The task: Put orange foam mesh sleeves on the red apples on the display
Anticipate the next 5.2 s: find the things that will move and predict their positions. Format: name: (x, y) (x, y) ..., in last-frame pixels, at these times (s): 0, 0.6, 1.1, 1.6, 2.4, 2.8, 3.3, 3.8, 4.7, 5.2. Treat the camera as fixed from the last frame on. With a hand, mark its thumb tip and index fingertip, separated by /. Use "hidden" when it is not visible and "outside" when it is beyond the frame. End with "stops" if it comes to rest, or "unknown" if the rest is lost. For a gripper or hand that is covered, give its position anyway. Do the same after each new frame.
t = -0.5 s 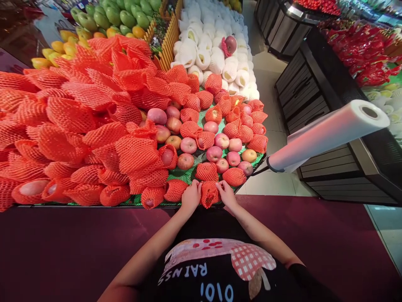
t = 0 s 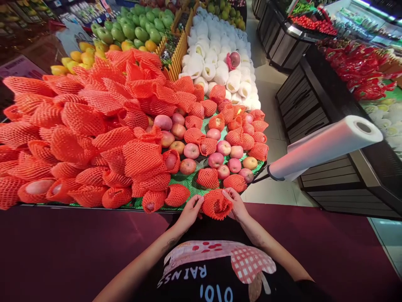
orange foam mesh sleeve: (217, 205) (218, 198) (221, 204) (211, 207) (205, 200) (200, 197) (197, 194) stops
red apple: (217, 205) hidden hidden (211, 205) (201, 199) hidden hidden hidden hidden hidden
orange foam mesh sleeve: (149, 136) (149, 136) (149, 136) (149, 136) (149, 136) (149, 136) (149, 136) (156, 130) (223, 200) (216, 195)
left hand: (206, 197)/(203, 204) (208, 193)/(205, 200) (208, 202)/(209, 193) (216, 220)/(212, 188) (202, 211)/(202, 187) (196, 203)/(202, 185) (194, 177)/(193, 170) (168, 141)/(159, 135) (209, 191)/(207, 193) (207, 186)/(204, 191)
right hand: (223, 191)/(223, 195) (230, 192)/(224, 189) (232, 194)/(226, 193) (223, 198)/(224, 199) (212, 207)/(218, 195) (211, 203)/(218, 191) (211, 200)/(213, 193) (212, 198)/(211, 195) unknown

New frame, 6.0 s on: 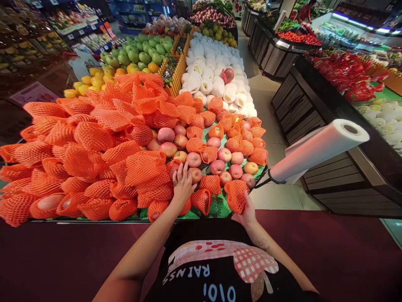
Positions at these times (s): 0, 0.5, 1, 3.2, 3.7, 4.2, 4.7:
orange foam mesh sleeve: (236, 195) (252, 196) (235, 225) (233, 208) (227, 214) (215, 219) (184, 216)
red apple: (195, 175) (222, 203) (218, 201) hidden hidden hidden hidden
left hand: (194, 182)/(190, 169) (216, 212)/(222, 195) (224, 208)/(229, 206) (220, 207)/(220, 198) (225, 226)/(225, 200) (219, 236)/(212, 203) (186, 237)/(177, 204)
right hand: (244, 190)/(236, 187) (262, 188)/(253, 184) unknown

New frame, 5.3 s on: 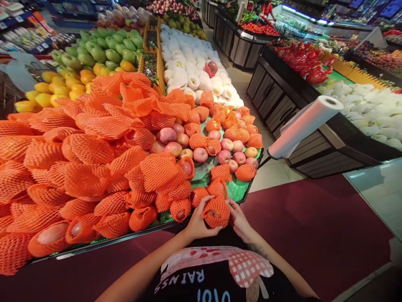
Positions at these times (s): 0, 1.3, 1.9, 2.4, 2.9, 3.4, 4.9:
orange foam mesh sleeve: (215, 213) (232, 190) (233, 193) (235, 191) stops
orange foam mesh sleeve: (159, 170) (159, 168) (163, 175) (214, 207) (213, 226) (219, 229) (249, 192)
left hand: (218, 225)/(213, 198) (175, 177)/(169, 169) (162, 194)/(159, 182) (197, 213)/(212, 201) (197, 211)/(209, 205) (217, 213)/(215, 211) (236, 161)/(220, 154)
right hand: (225, 204)/(224, 206) (234, 197)/(231, 184) (228, 202)/(232, 183) (227, 200)/(213, 200) (222, 213)/(220, 212) (223, 222)/(224, 221) (259, 186)/(259, 187)

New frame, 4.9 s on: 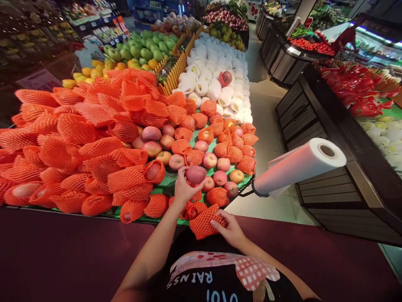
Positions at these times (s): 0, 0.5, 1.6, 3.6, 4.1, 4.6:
orange foam mesh sleeve: (207, 221) (182, 228) (178, 229) (179, 206) (183, 209) hidden
red apple: (195, 175) (186, 201) (183, 199) hidden hidden hidden
left hand: (203, 181)/(189, 168) (191, 207)/(185, 189) (177, 212)/(180, 212) unknown
right hand: (211, 221)/(214, 221) (186, 227)/(191, 227) (183, 220)/(187, 213) (188, 217)/(196, 204) (184, 229)/(195, 188) unknown

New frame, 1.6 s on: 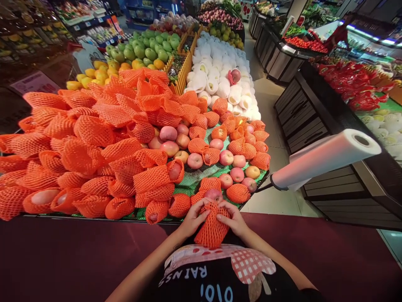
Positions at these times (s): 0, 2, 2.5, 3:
orange foam mesh sleeve: (212, 226) (211, 203) (210, 206) hidden
right hand: (216, 216)/(217, 210) (224, 212)/(225, 201) (217, 225)/(222, 185) unknown

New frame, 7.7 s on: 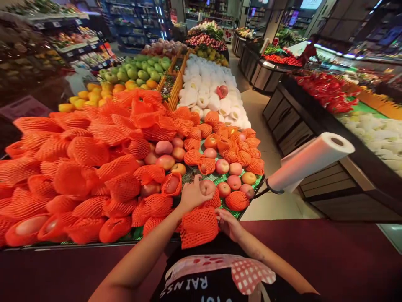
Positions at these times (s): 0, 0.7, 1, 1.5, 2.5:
orange foam mesh sleeve: hidden (206, 231) (204, 230) (205, 227) (199, 193)
red apple: (207, 188) (202, 183) (198, 184) (195, 188) (191, 187)
left hand: (212, 192)/(201, 178) (209, 188)/(200, 175) (204, 190)/(194, 177) (201, 201)/(200, 191) (190, 198)/(189, 198)

